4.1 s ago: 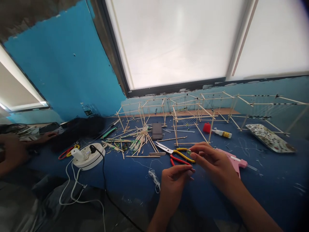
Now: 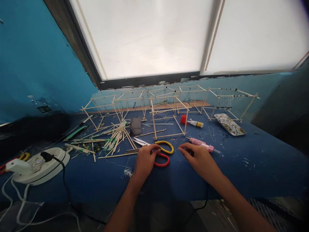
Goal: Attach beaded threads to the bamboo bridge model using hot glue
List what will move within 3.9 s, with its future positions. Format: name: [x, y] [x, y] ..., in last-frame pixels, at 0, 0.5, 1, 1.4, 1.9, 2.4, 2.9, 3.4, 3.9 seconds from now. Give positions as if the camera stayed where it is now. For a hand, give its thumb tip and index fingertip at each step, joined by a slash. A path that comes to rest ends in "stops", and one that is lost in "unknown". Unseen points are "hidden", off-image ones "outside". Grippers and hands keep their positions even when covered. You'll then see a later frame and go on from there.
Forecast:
thin thread with green beads: [176, 148] [175, 146] [177, 152] [176, 151] [176, 149] [175, 149] [166, 145] stops
right hand: [179, 149]/[178, 151] [179, 146]/[178, 149] [181, 152]/[181, 153] [179, 151]/[180, 152] [180, 149]/[179, 150] [179, 149]/[178, 151] [178, 139]/[178, 141] stops

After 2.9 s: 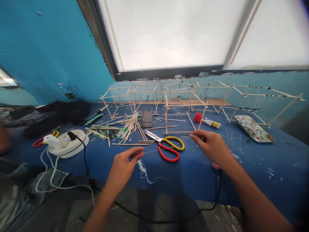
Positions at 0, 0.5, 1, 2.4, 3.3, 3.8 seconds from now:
thin thread with green beads: [178, 140] [177, 139] [176, 140] [180, 88] [178, 102] [178, 102]
left hand: [144, 152]/[144, 150] [145, 154]/[142, 161] [145, 155]/[145, 156] [157, 88]/[156, 92] [161, 99]/[162, 99] [161, 100]/[164, 99]
right hand: [191, 135]/[190, 137] [191, 132]/[190, 134] [191, 133]/[190, 136] [202, 86]/[202, 91] [199, 95]/[197, 100] [200, 96]/[197, 99]

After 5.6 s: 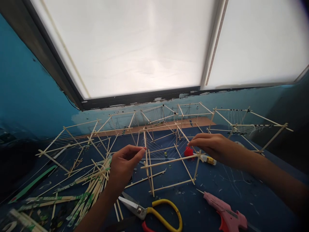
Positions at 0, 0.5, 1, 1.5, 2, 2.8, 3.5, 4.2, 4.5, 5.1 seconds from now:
left hand: [146, 150]/[144, 151] [142, 154]/[144, 149] [140, 155]/[148, 151] stops
right hand: [199, 145]/[187, 148] [200, 146]/[188, 147] [204, 145]/[187, 147] [202, 145]/[191, 148] [204, 143]/[188, 142] [201, 142]/[189, 143] [204, 142]/[190, 143] stops

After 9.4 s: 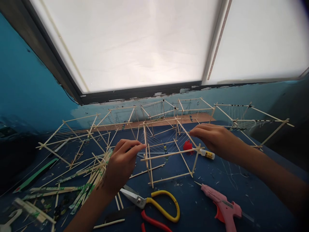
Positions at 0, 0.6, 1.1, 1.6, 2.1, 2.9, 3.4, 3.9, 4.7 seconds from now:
pink hot glue gun: [223, 202] [223, 202] [223, 202] [223, 202] [223, 202] [224, 205] [246, 207] [212, 169] [167, 119]
right hand: [200, 135]/[189, 138] [184, 133]/[180, 140] [181, 141]/[177, 148] [179, 143]/[175, 150] [222, 202]/[224, 209] outside/[237, 231] [246, 227]/[244, 221] unknown

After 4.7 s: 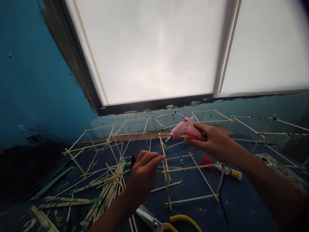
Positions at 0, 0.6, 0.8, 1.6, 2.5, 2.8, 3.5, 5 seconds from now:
pink hot glue gun: [185, 129] [188, 131] [188, 131] [186, 134] [184, 136] stops
left hand: [159, 161]/[167, 158] [160, 160]/[168, 157] [161, 160]/[168, 156] [160, 160]/[164, 157] [160, 159]/[160, 156] stops
right hand: [185, 140]/[191, 137] [190, 141]/[198, 140] [190, 142]/[198, 141] [192, 144]/[198, 146] [191, 146]/[197, 147] [189, 147]/[197, 148] [188, 148]/[195, 147] [186, 149]/[195, 147]

